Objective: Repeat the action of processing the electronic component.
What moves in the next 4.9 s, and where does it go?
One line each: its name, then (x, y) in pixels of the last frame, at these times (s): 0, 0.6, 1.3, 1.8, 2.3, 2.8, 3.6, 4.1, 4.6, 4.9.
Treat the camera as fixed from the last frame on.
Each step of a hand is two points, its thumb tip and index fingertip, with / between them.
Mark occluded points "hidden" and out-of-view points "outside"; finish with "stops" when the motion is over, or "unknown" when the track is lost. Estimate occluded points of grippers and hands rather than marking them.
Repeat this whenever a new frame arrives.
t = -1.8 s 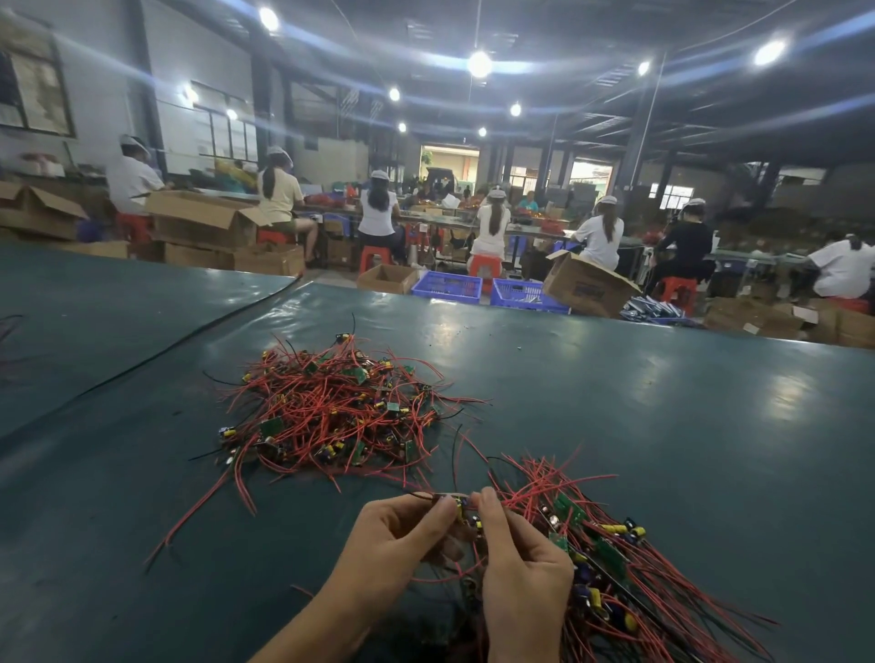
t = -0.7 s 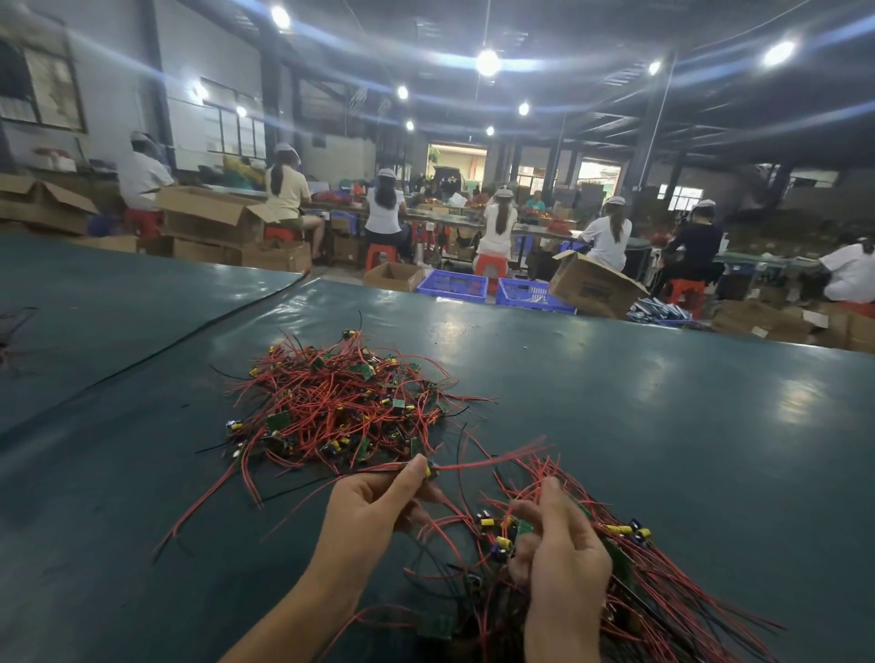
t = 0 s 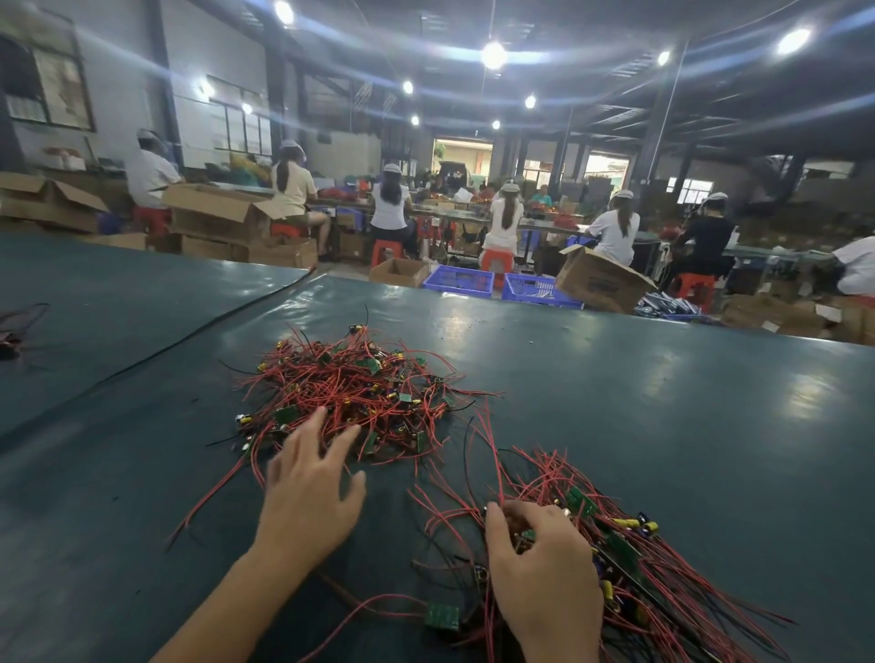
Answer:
small circuit board with red and black wires: hidden (263, 457) (275, 441) (318, 456) (268, 443) (337, 462) (465, 498) (462, 500) (445, 499) (429, 477)
left hand: (364, 469)/(353, 414) (281, 461)/(263, 439) (274, 434)/(283, 406) (325, 427)/(330, 420) (305, 422)/(294, 411) (380, 464)/(377, 400) (472, 525)/(450, 547) (463, 494)/(476, 501) (443, 486)/(456, 498) (427, 466)/(446, 473)
right hand: (489, 496)/(488, 502) (480, 502)/(490, 479) (422, 534)/(425, 515) (441, 522)/(437, 509) (441, 523)/(433, 516) (443, 507)/(430, 513) (488, 491)/(498, 500) (467, 490)/(472, 491) (568, 479)/(552, 482) (562, 467)/(535, 479)

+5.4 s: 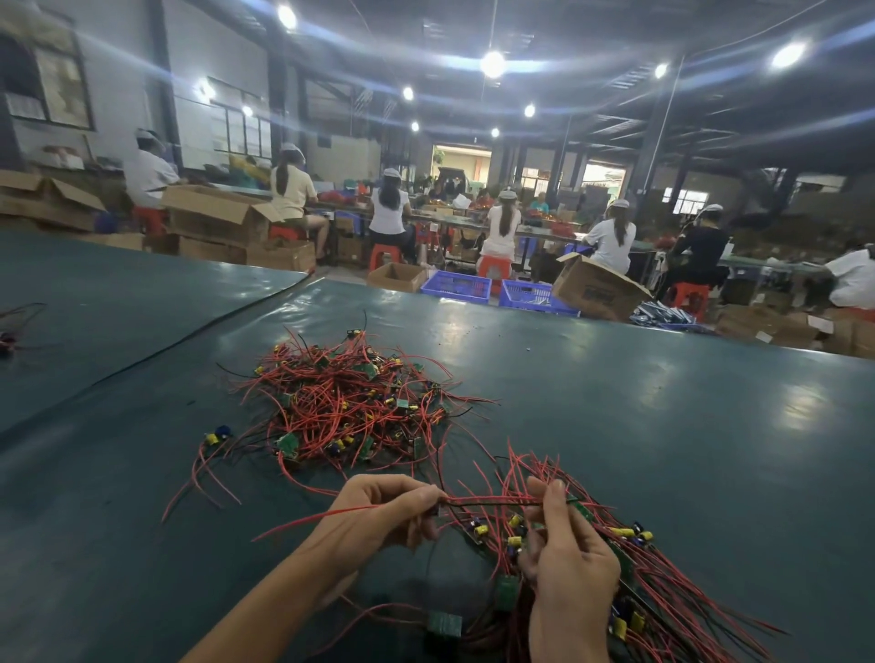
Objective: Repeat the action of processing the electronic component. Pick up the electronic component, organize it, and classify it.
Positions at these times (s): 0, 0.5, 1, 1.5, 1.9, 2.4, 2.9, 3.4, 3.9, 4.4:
small circuit board with red and black wires: (432, 504) (405, 470) (446, 545) (462, 507) (456, 507) (423, 487) (431, 488) (447, 504) (507, 544) hidden
small circuit board with red and black wires: (287, 444) (287, 444) (287, 444) (287, 444) (287, 444) (287, 444) (287, 444) (287, 444) (287, 444) (303, 460)
left hand: (440, 495)/(446, 509) (413, 449)/(418, 493) (469, 516)/(463, 563) (471, 495)/(458, 537) (462, 494)/(453, 549) (430, 459)/(436, 531) (439, 462)/(441, 530) (464, 515)/(467, 521) (361, 473)/(364, 449) (311, 467)/(310, 449)
right hand: (550, 482)/(524, 480) (535, 482)/(470, 488) (446, 506)/(429, 534) (473, 497)/(457, 515) (457, 494)/(442, 513) (518, 479)/(495, 491) (526, 483)/(505, 483) (453, 496)/(446, 491) (460, 512)/(499, 462) (402, 547)/(411, 511)

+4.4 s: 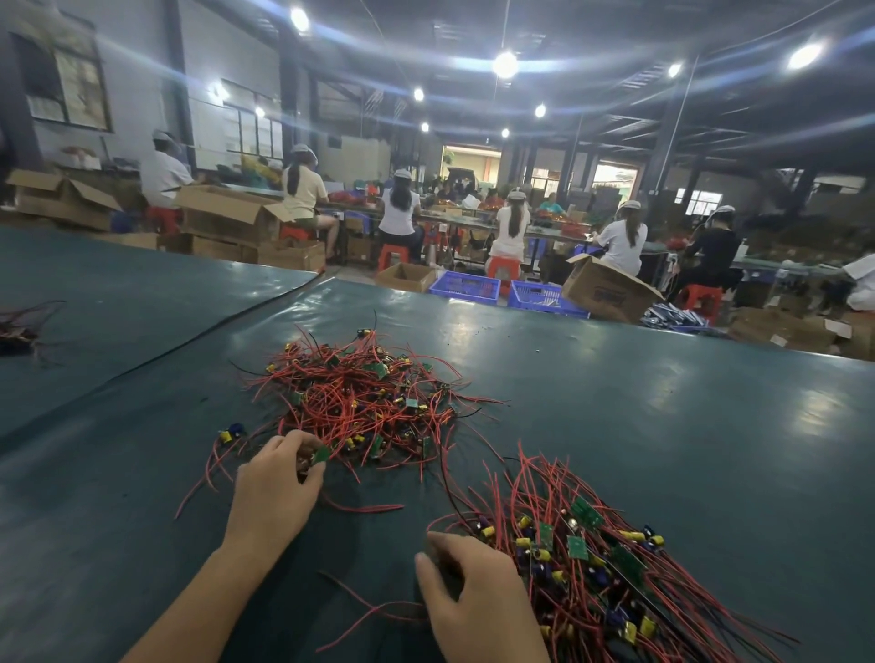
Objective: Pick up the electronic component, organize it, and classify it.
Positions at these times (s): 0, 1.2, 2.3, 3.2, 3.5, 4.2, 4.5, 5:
small circuit board with red and black wires: (314, 457) hidden (470, 507) (428, 499) (436, 509) (395, 449) (446, 542) (461, 550)
left hand: (322, 464)/(321, 446) (453, 514)/(479, 490) (445, 480)/(486, 491) (448, 473)/(447, 525) (462, 492)/(453, 537) (397, 439)/(417, 472) (463, 526)/(461, 554) (480, 529)/(462, 561)
right hand: (412, 545)/(421, 509) (472, 494)/(454, 488) (489, 489)/(461, 491) (516, 486)/(501, 499) (495, 491)/(478, 496) (520, 474)/(472, 480) (453, 505)/(428, 510) (555, 488)/(536, 491)

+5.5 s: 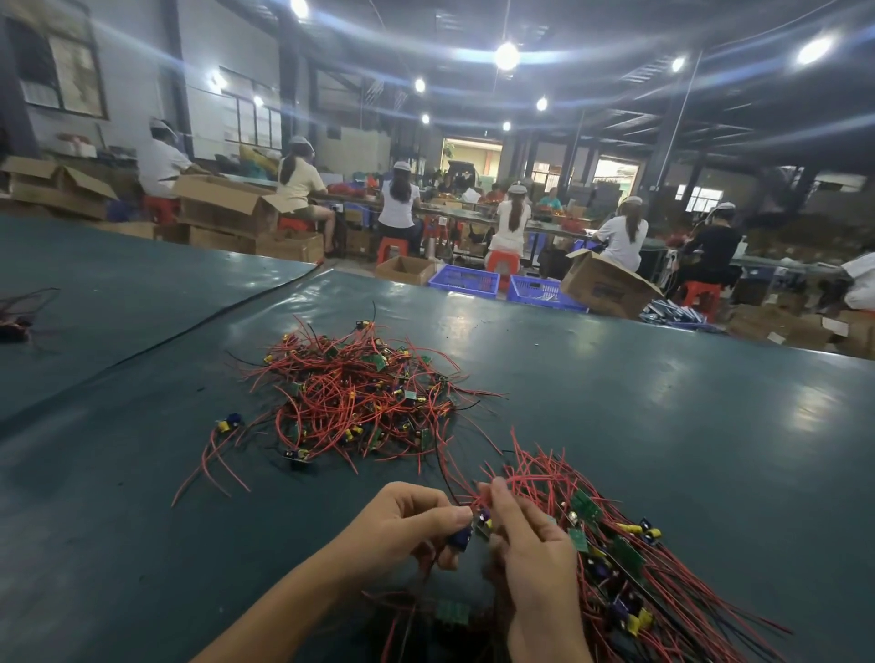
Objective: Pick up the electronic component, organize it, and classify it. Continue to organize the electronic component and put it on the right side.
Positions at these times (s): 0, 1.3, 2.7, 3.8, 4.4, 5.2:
small circuit board with red and black wires: (461, 535) (423, 560) hidden hidden hidden hidden
small circuit board with red and black wires: (297, 457) (314, 469) hidden (454, 493) (458, 503) (461, 503)
left hand: (476, 509)/(466, 545) (327, 462)/(323, 439) (459, 501)/(468, 482) (430, 471)/(438, 465) (456, 491)/(461, 490) (463, 495)/(465, 502)
right hand: (484, 481)/(468, 495) (424, 516)/(420, 507) (474, 482)/(454, 484) (482, 486)/(468, 494) (484, 485)/(474, 487) (484, 479)/(468, 493)

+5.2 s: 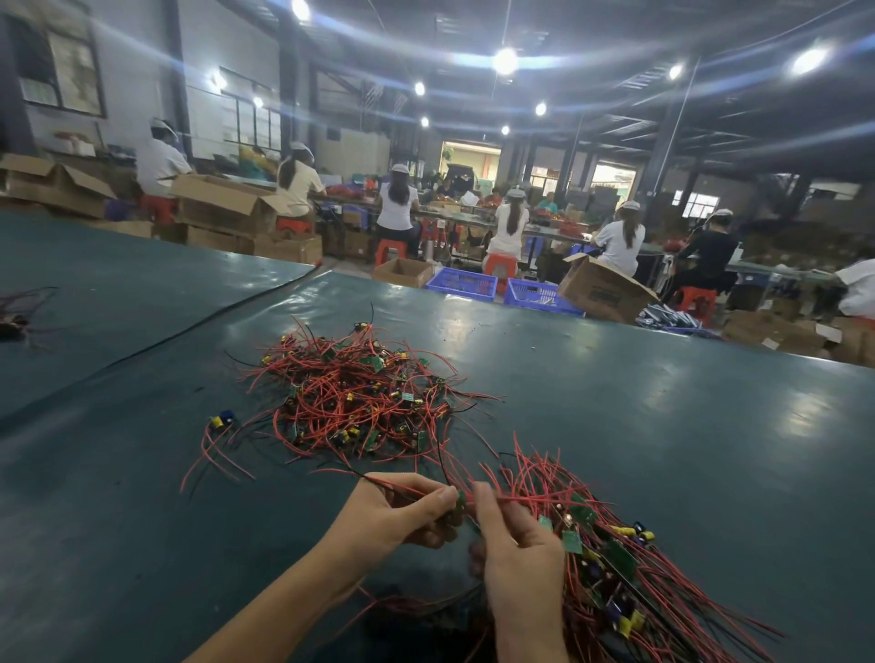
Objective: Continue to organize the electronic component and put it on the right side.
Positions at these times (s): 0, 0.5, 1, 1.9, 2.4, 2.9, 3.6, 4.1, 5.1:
small circuit board with red and black wires: (457, 504) (443, 485) (426, 449) (433, 527) (443, 543) (465, 526) (432, 506) (425, 501) (420, 486)
left hand: (459, 497)/(460, 503) (439, 477)/(445, 489) (422, 455)/(432, 446) (428, 508)/(464, 481) (436, 512)/(468, 484) (485, 565)/(492, 492) (468, 502)/(471, 512) (467, 489)/(472, 507) (452, 484)/(449, 502)
right hand: (480, 481)/(463, 495) (557, 477)/(529, 470) (542, 475)/(524, 471) (449, 497)/(428, 517) (450, 500)/(439, 518) (488, 485)/(474, 500) (472, 487)/(456, 495) (480, 484)/(462, 496) (498, 481)/(478, 493)

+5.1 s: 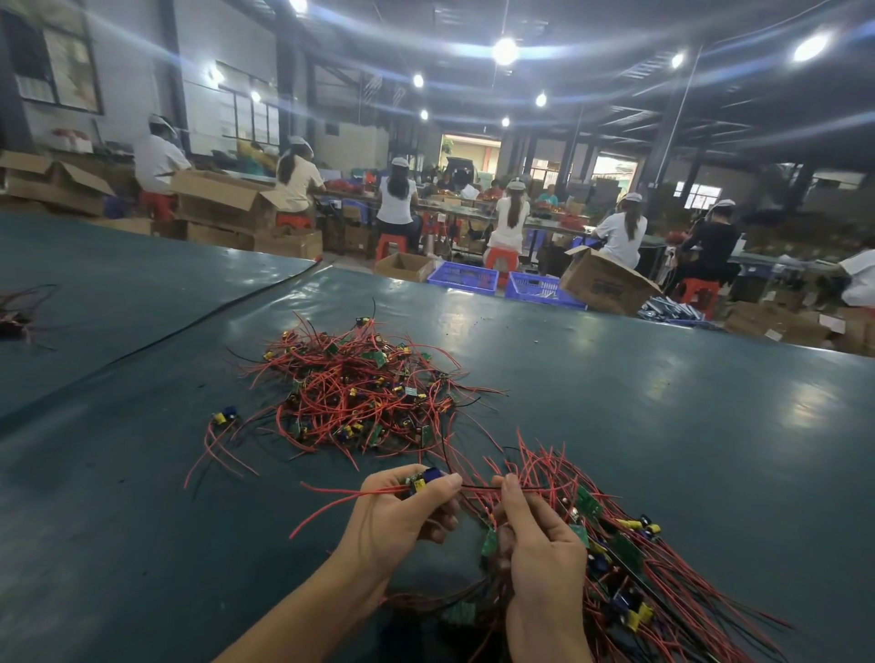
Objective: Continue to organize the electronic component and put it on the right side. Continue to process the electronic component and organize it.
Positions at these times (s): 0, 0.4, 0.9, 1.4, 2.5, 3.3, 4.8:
small circuit board with red and black wires: (425, 481) (422, 475) (433, 483) (441, 505) (510, 517) (529, 533) hidden
left hand: (458, 479)/(456, 497) (454, 472)/(450, 488) (473, 487)/(457, 504) (470, 475)/(490, 511) (443, 465)/(464, 494) (431, 482)/(420, 481) (341, 477)/(343, 472)
right hand: (504, 476)/(485, 488) (554, 472)/(532, 473) (559, 476)/(540, 471) (465, 482)/(427, 486) (563, 475)/(488, 493) (493, 494)/(501, 476) (436, 519)/(427, 509)

